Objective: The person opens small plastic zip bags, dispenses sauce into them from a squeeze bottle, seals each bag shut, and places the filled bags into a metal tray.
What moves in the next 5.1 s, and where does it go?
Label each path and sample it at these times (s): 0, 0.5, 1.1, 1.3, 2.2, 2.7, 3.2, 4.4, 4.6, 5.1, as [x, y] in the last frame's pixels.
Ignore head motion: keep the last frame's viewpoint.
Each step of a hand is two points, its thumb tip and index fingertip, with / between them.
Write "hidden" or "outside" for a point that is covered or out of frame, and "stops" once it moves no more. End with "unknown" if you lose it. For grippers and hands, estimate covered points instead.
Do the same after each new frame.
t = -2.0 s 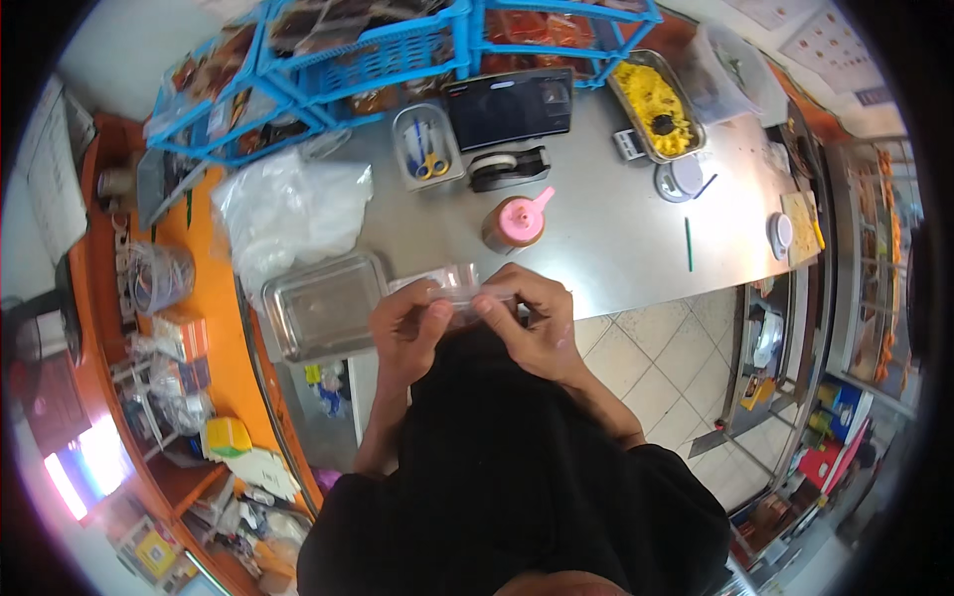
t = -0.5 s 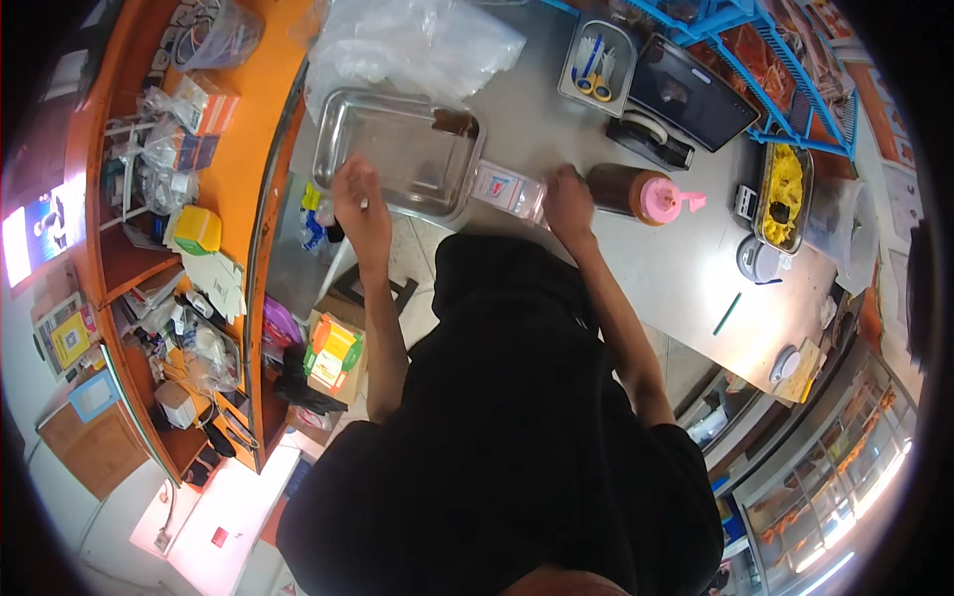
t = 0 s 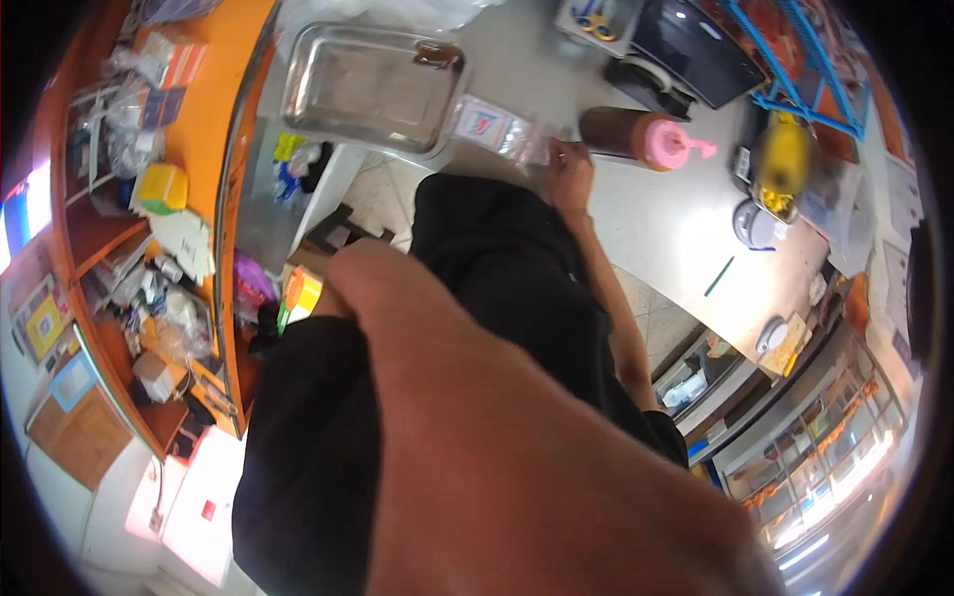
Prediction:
small clear zip bag: [546, 150] [543, 148] [521, 207] [561, 168] [558, 173] [558, 161] [564, 162] [567, 218] [546, 175] [540, 189]
left hand: [612, 533]/[700, 452] [637, 481]/[688, 422] [565, 168]/[555, 148] [566, 155]/[546, 129] [566, 193]/[544, 194] [538, 186]/[515, 184] [545, 189]/[524, 193] [561, 259]/[598, 196] [556, 226]/[577, 149] [552, 232]/[565, 148]
right hand: [551, 148]/[551, 144] [532, 154]/[556, 140] [549, 210]/[550, 199] [562, 205]/[567, 195] [565, 192]/[566, 223] [556, 196]/[558, 212] [550, 205]/[561, 219] [574, 226]/[603, 154] [631, 197]/[623, 169] [645, 140]/[619, 119]

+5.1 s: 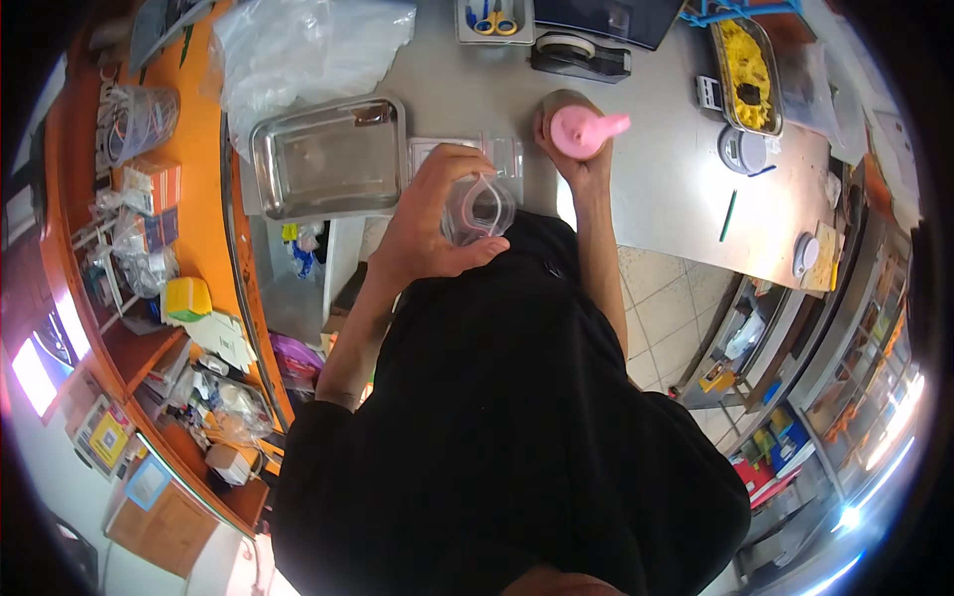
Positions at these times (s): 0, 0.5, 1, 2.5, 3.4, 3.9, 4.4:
sauce squeeze bottle with pink cap: [571, 125] [660, 124] [692, 132] [670, 128] [574, 119] stops
small clear zip bag: [479, 209] [526, 232] [540, 242] [534, 223] [387, 137] [488, 154] [493, 178]
left hand: [506, 243]/[487, 162] [550, 273]/[549, 192] [564, 282]/[576, 209] [566, 261]/[575, 188] [341, 128]/[440, 46] [466, 111]/[481, 77] [446, 125]/[456, 159]
right hand: [597, 111]/[565, 101] [736, 131]/[641, 58] [771, 163]/[715, 67] [745, 135]/[679, 77] [595, 117]/[554, 104] [530, 163]/[523, 131] [537, 151]/[528, 157]

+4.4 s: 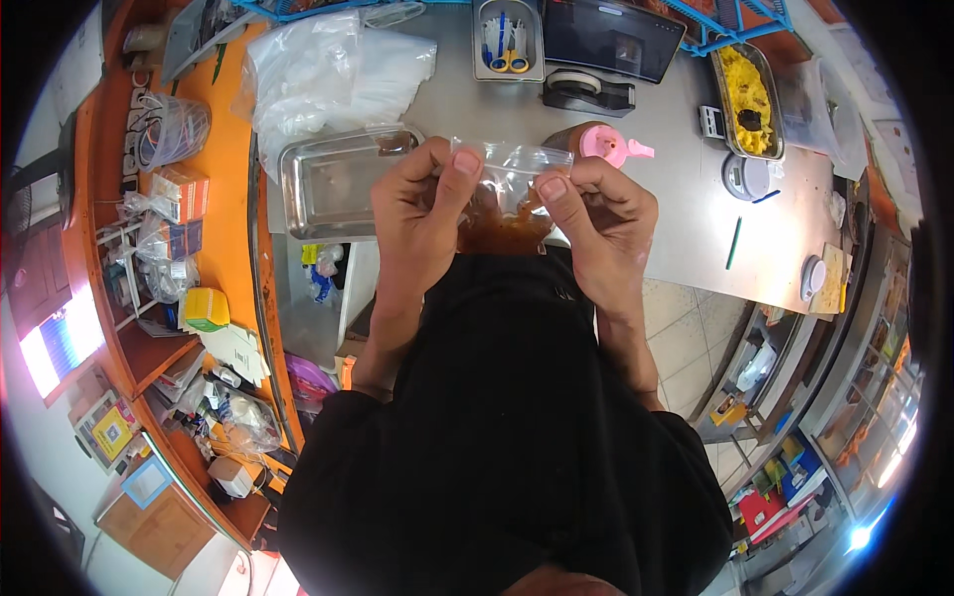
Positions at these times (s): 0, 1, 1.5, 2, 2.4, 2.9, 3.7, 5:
small clear zip bag: [505, 198] [486, 228] [417, 189] [392, 156] stops
small clear zip bag: hidden hidden hidden [507, 188] [505, 198] [484, 230] [521, 191] [513, 231]
left hand: [467, 152]/[475, 184] [474, 219]/[472, 224] [395, 179]/[404, 182] [386, 138]/[376, 138] [448, 162]/[446, 155] [485, 218]/[479, 214] [496, 216]/[487, 223] [517, 264]/[527, 204]
right hand: [545, 177]/[538, 182] [492, 227]/[491, 225] [435, 171]/[443, 193] [518, 198]/[527, 184] [516, 213]/[525, 205] [513, 226]/[507, 218] [508, 220]/[507, 224] [535, 238]/[542, 190]

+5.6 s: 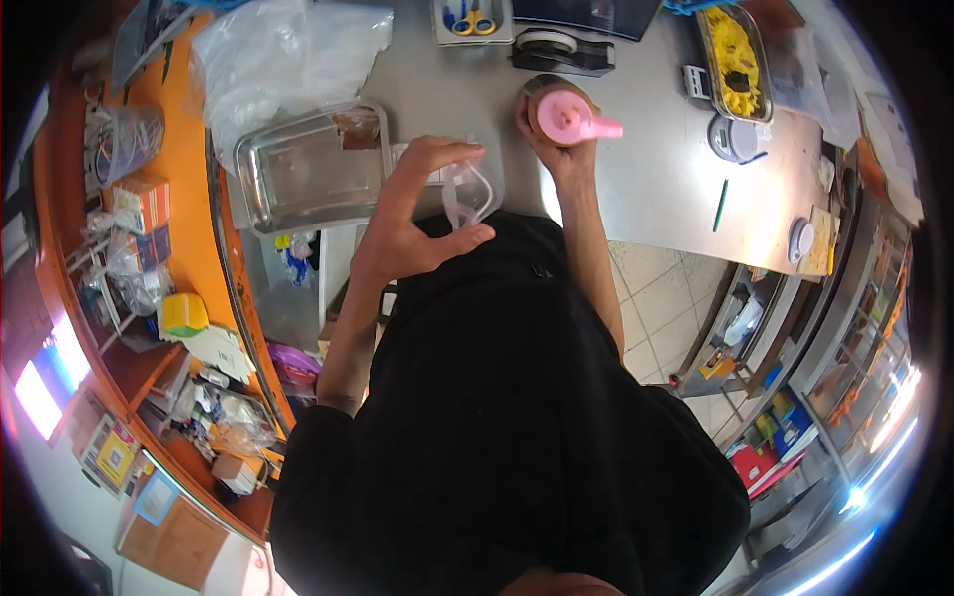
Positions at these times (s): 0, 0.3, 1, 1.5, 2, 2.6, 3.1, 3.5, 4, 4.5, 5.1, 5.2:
sauce squeeze bottle with pink cap: [558, 112] [593, 106] [657, 109] [658, 107] [659, 112] [611, 114] [547, 111] stops
small clear zip bag: [467, 194] [499, 207] [525, 236] [518, 237] [520, 240] [498, 215] [394, 166] [416, 174] [468, 193] [471, 202] [451, 227] [440, 213]
left hand: [486, 229]/[474, 148] [520, 243]/[515, 168] [553, 268]/[557, 186] [554, 269]/[556, 188] [549, 268]/[554, 189] [535, 240]/[534, 171] [340, 137]/[420, 86] [399, 152]/[414, 139] [423, 169]/[438, 173] [437, 178]/[442, 190] [432, 220]/[435, 223] [422, 215]/[425, 219]
right hand: [586, 96]/[554, 86] [647, 94]/[569, 68] [711, 117]/[651, 62] [714, 121]/[655, 60] [717, 128]/[651, 62] [672, 109]/[611, 75] [570, 95]/[542, 87] [556, 138]/[508, 141] [499, 186]/[484, 190] [492, 194]/[483, 193] [451, 232]/[459, 231] [445, 214]/[456, 221]

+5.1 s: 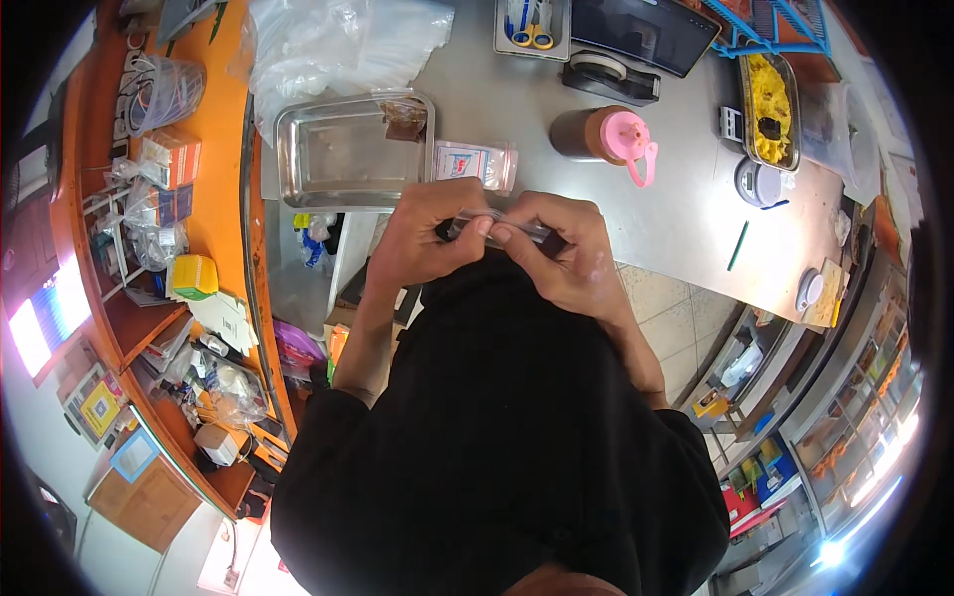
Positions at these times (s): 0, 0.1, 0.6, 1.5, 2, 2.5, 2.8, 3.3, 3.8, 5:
small clear zip bag: [498, 228] [488, 213] [402, 129] [403, 132] stops
small clear zip bag: hidden hidden hidden [498, 168] [502, 166] [540, 175] [572, 188] [555, 183] [532, 167] [533, 207]
small clear zip bag: hidden hidden hidden hidden hidden [507, 179] [492, 153] hidden hidden hidden
left hand: [481, 218]/[482, 221] [471, 211]/[471, 216] [387, 129]/[388, 133] [389, 117]/[377, 116] [399, 127]/[388, 125] [470, 172]/[506, 159] [485, 146]/[484, 143] [520, 182]/[526, 180] [502, 195]/[497, 197] [521, 238]/[503, 231]
right hand: [499, 233]/[505, 233] [494, 215]/[503, 223] [515, 168]/[528, 168] [503, 168]/[513, 166] [515, 167]/[521, 165] [548, 174]/[581, 175] [558, 184]/[591, 174] [560, 188]/[594, 168] [509, 221]/[533, 198] [534, 202]/[542, 169]

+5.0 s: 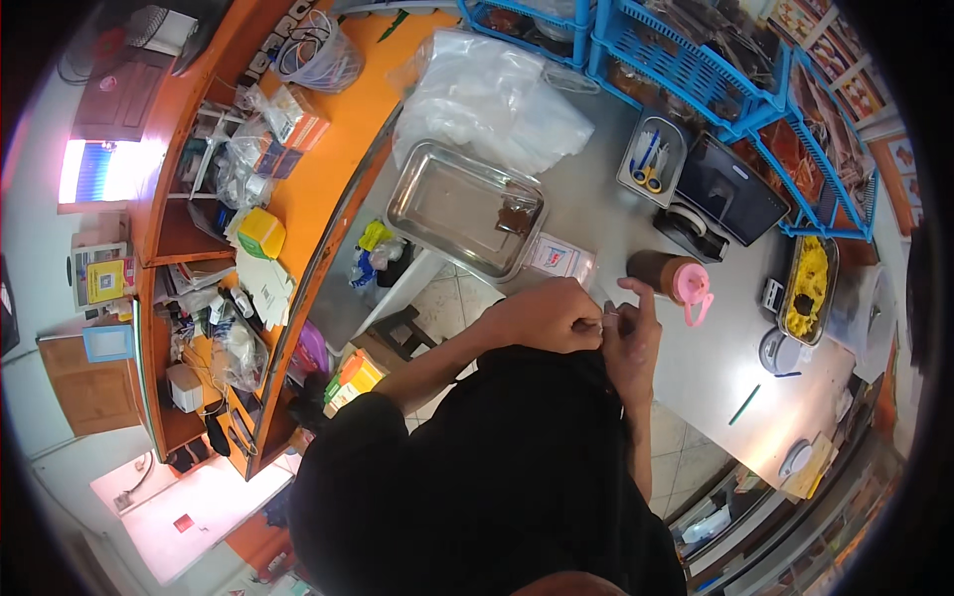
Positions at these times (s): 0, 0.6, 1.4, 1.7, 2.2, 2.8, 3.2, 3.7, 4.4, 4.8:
sauce squeeze bottle with pink cap: [666, 276] [666, 276] [668, 275] [698, 278] [715, 287] [730, 292] [747, 302] [745, 301] [721, 298] [676, 287]
small clear zip bag: [608, 313] [612, 313] [604, 307] [616, 315] [626, 322] [624, 320] [627, 325] [625, 324] [618, 310] [597, 272]
left hand: [589, 334]/[578, 324] [609, 343]/[638, 299] [607, 333]/[626, 285] [621, 341]/[635, 297] [633, 348]/[649, 303] [631, 346]/[648, 302] [628, 353]/[653, 306] [630, 353]/[653, 305] [634, 330]/[650, 289] [587, 232]/[632, 241]
right hand: [609, 310]/[626, 286] [630, 322]/[652, 290] [696, 279]/[670, 256] [730, 287]/[692, 253] [733, 293]/[720, 267] [740, 300]/[736, 275] [754, 313]/[753, 287] [754, 313]/[754, 288] [747, 305]/[735, 280] [706, 289]/[688, 267]

